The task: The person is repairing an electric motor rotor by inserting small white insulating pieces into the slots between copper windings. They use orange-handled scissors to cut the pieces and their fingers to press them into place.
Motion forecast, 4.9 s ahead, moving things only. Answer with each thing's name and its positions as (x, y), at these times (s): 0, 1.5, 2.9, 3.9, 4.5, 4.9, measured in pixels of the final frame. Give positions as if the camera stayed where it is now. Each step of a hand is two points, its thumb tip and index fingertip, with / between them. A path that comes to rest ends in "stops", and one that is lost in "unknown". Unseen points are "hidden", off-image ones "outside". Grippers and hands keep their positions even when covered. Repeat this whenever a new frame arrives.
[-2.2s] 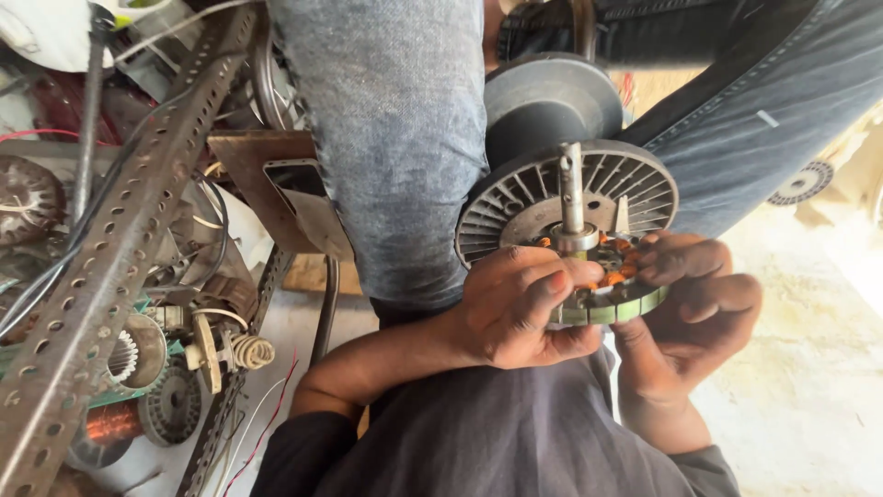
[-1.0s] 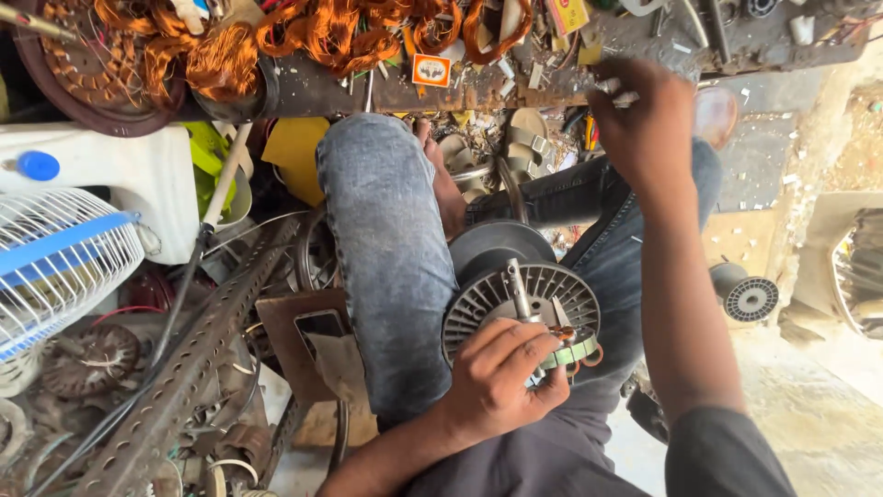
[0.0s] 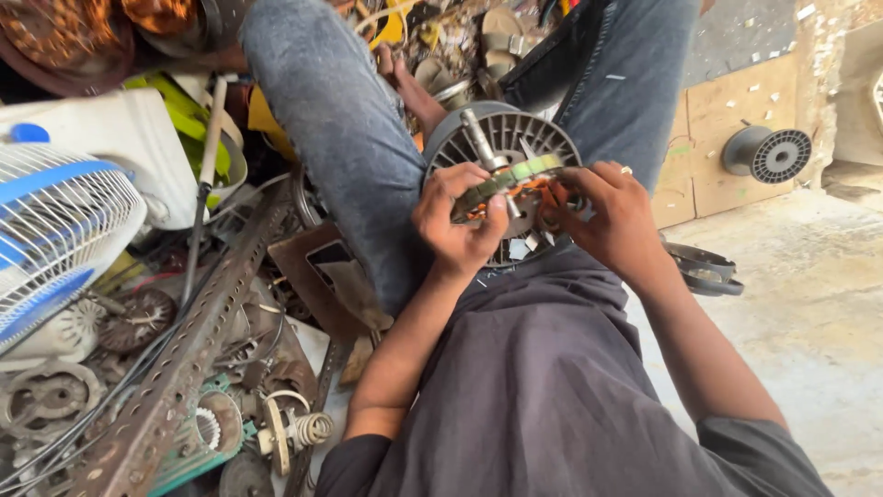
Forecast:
motor rotor with copper windings and shaft: (505, 185) (504, 192) (503, 196) (499, 193) (510, 205) (509, 215)
thin metal pick tool: hidden (515, 144) (488, 146) hidden hidden hidden
left hand: (500, 195)/(480, 178) (510, 207)/(491, 208) (515, 216)/(493, 214) (506, 206)/(491, 205) (508, 233)/(490, 213) (511, 239)/(478, 206)
right hand: (552, 208)/(559, 174) (526, 116)/(539, 135) (493, 128)/(513, 150) (566, 110)/(563, 138) outside outside

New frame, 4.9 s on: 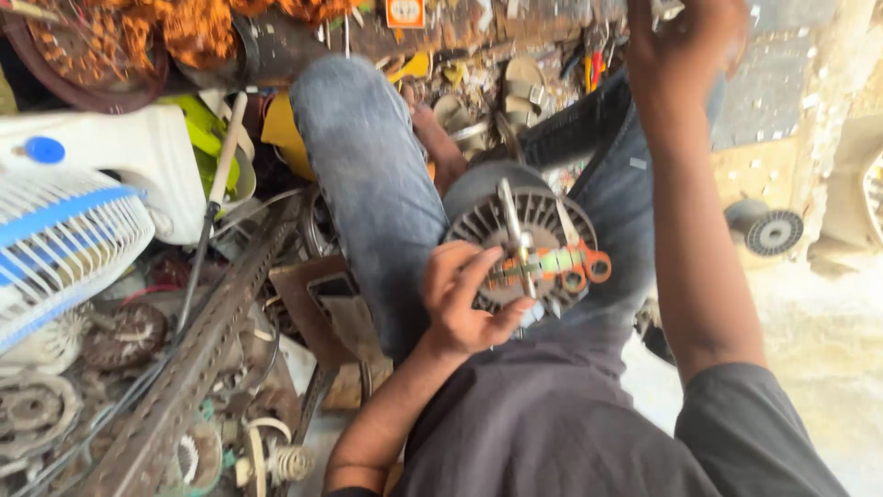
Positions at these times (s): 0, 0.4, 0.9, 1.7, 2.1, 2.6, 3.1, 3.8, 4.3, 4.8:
motor rotor with copper windings and shaft: (524, 268) (545, 270) stops
orange-handled scissors: (581, 255) (604, 231) (595, 234) (544, 343) (547, 344) (553, 343) (558, 353) (551, 356) (619, 254) (592, 262)
small white insulating piece: hidden hidden hidden (530, 345) (529, 352) (533, 359) (522, 352) (533, 359) (511, 340) (545, 353)
left hand: (524, 292)/(496, 256) (566, 324)/(561, 305) (565, 319)/(571, 315) (518, 348)/(519, 336) (521, 357)/(522, 346) (523, 363)/(526, 354) (518, 355)/(521, 343) (527, 360)/(507, 357) (517, 349)/(520, 331) (537, 358)/(537, 344)
right hand: outside (624, 278)/(629, 253) (594, 291)/(614, 255) (534, 413)/(535, 376) (533, 413)/(530, 374) (537, 404)/(539, 376) (541, 413)/(542, 379) (538, 411)/(541, 378) (600, 299)/(629, 272) (573, 335)/(572, 324)

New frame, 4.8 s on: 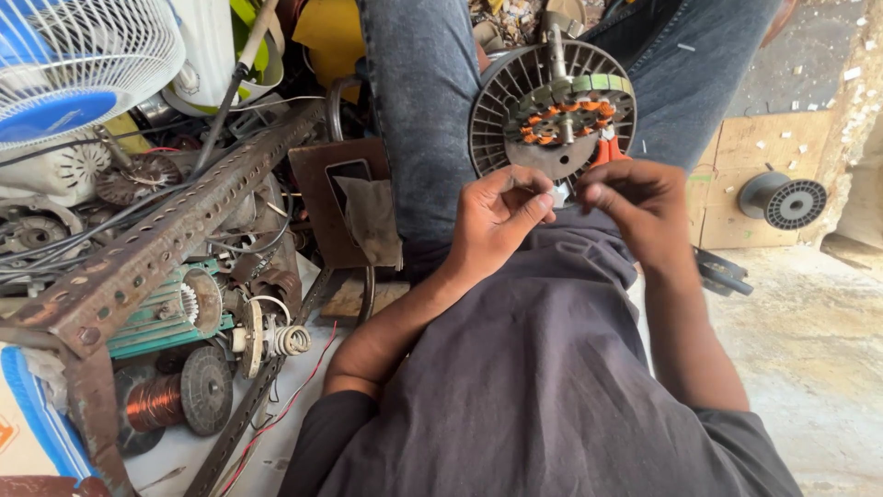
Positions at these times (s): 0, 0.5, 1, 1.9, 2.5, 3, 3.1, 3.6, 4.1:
small white insulating piece: (556, 195) (575, 219) (572, 230) (563, 224) (568, 222) (566, 211) (563, 208) (583, 146) (574, 125)
left hand: (548, 199)/(549, 187) (574, 225)/(554, 217) (564, 232)/(540, 231) (556, 226)/(548, 215) (565, 217)/(561, 217) (565, 212)/(560, 209) (559, 204)/(557, 199) (551, 135)/(541, 101) (543, 123)/(544, 94)
right hand: (584, 193)/(584, 185) (583, 215)/(577, 209) (587, 229)/(582, 223) (568, 225)/(565, 213) (575, 228)/(574, 215) (566, 217)/(574, 199) (562, 216)/(572, 199) (587, 141)/(601, 137) (589, 117)/(588, 120)

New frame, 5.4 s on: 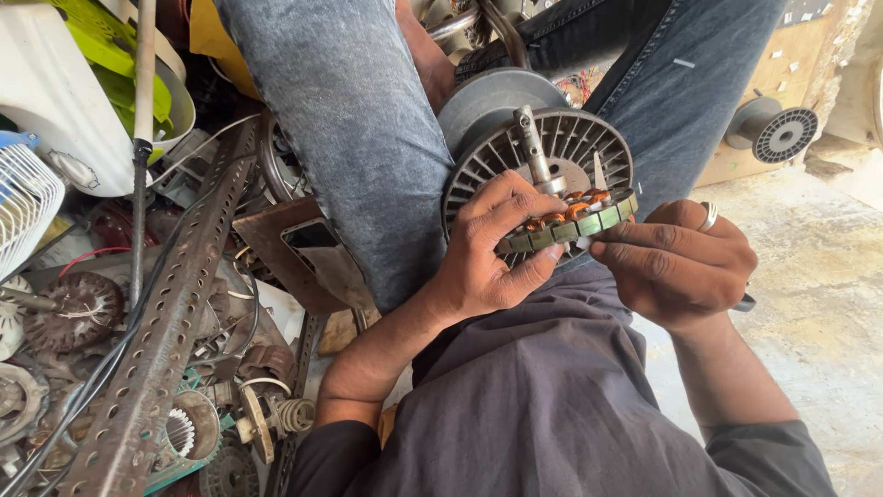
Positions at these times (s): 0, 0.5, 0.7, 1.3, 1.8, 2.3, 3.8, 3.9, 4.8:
motor rotor with copper windings and shaft: (566, 221) (565, 224) (563, 225) (554, 225) (549, 211) (552, 218) (583, 246) stops
orange-handled scissors: (599, 174) (599, 174) (599, 174) (599, 174) (599, 174) (599, 174) (615, 202) (604, 207) (824, 247)
small white insulating piece: (584, 243) (573, 250) (564, 250) (560, 248) hidden hidden hidden hidden hidden
left hand: (554, 247)/(561, 207) (558, 246)/(561, 214) (558, 246)/(560, 213) (550, 247)/(550, 212) (550, 256)/(548, 213) (548, 248)/(556, 229) (576, 314)/(575, 292) (583, 313)/(580, 289) (553, 299)/(558, 302)
right hand: (605, 231)/(600, 243) (584, 236)/(588, 236) (572, 242)/(581, 240) (568, 257)/(578, 241) (554, 243)/(608, 228) (565, 249)/(625, 253) (616, 267)/(649, 228) (607, 278)/(643, 235) (842, 395)/outside

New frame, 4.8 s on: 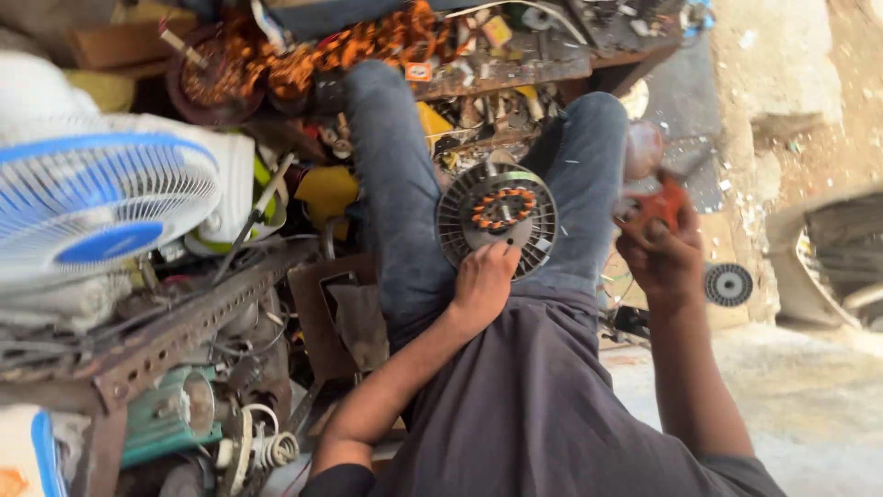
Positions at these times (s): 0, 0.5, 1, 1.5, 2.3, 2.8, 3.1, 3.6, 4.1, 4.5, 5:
orange-handled scissors: (662, 207) (640, 210) (635, 208) (627, 211) (530, 275) (533, 277) (532, 278) (534, 271) (531, 275) stops
left hand: (507, 261)/(510, 264) (504, 254)/(516, 243) (520, 258)/(521, 250) (515, 251)/(513, 254) (501, 236)/(498, 229) (510, 240)/(509, 239) (511, 242)/(509, 239) (507, 239)/(506, 231) stops
right hand: (658, 235)/(661, 179) (633, 244)/(622, 208) (623, 242)/(618, 205) (612, 247)/(610, 210) (521, 298)/(522, 260) (522, 302)/(520, 260) (522, 304)/(518, 266) (522, 293)/(530, 270) (518, 296)/(521, 266) stops

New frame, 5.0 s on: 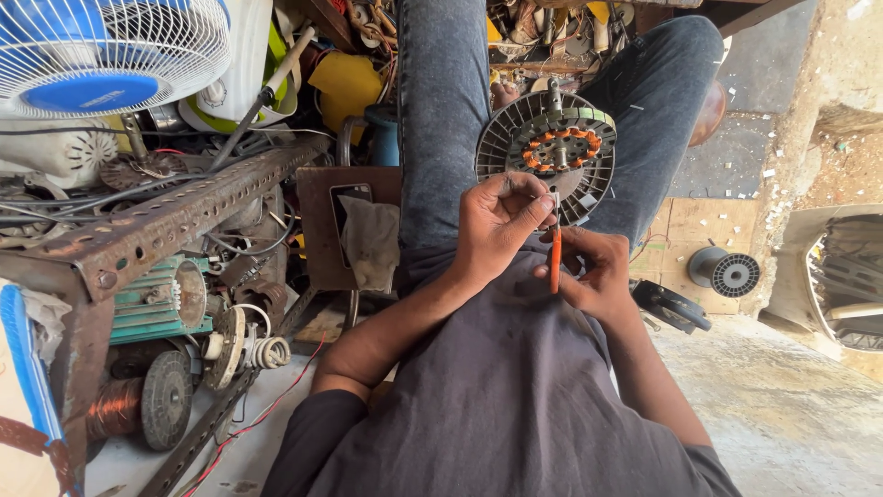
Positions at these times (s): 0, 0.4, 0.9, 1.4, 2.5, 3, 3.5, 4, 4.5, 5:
motor rotor with copper windings and shaft: (560, 142) (560, 142) (560, 142) (560, 142) (560, 142) (560, 142) (560, 142) (560, 142) (545, 139) (542, 137)
orange-handled scissors: (556, 248) (571, 241) (592, 202) (576, 192) stops
small white insulating piece: (553, 197) (547, 193) (536, 216) (556, 234) (557, 230) (551, 233) (562, 237) (557, 221) (576, 182) (573, 158)
left hand: (547, 200)/(547, 196) (541, 203)/(542, 195) (527, 216)/(528, 212) (547, 233)/(540, 220) (556, 235)/(547, 221) (550, 236)/(546, 232) (566, 235)/(557, 229) (558, 220)/(551, 216) (538, 161)/(515, 109) (551, 170)/(546, 140)
right hand: (535, 268)/(545, 238) (555, 249)/(566, 225) (583, 216)/(596, 200) (572, 236)/(565, 228) (560, 229)/(557, 223) (561, 237)/(563, 225) (567, 238)/(565, 230) (554, 235)/(562, 217) (576, 182)/(585, 177) (574, 151)/(579, 152)

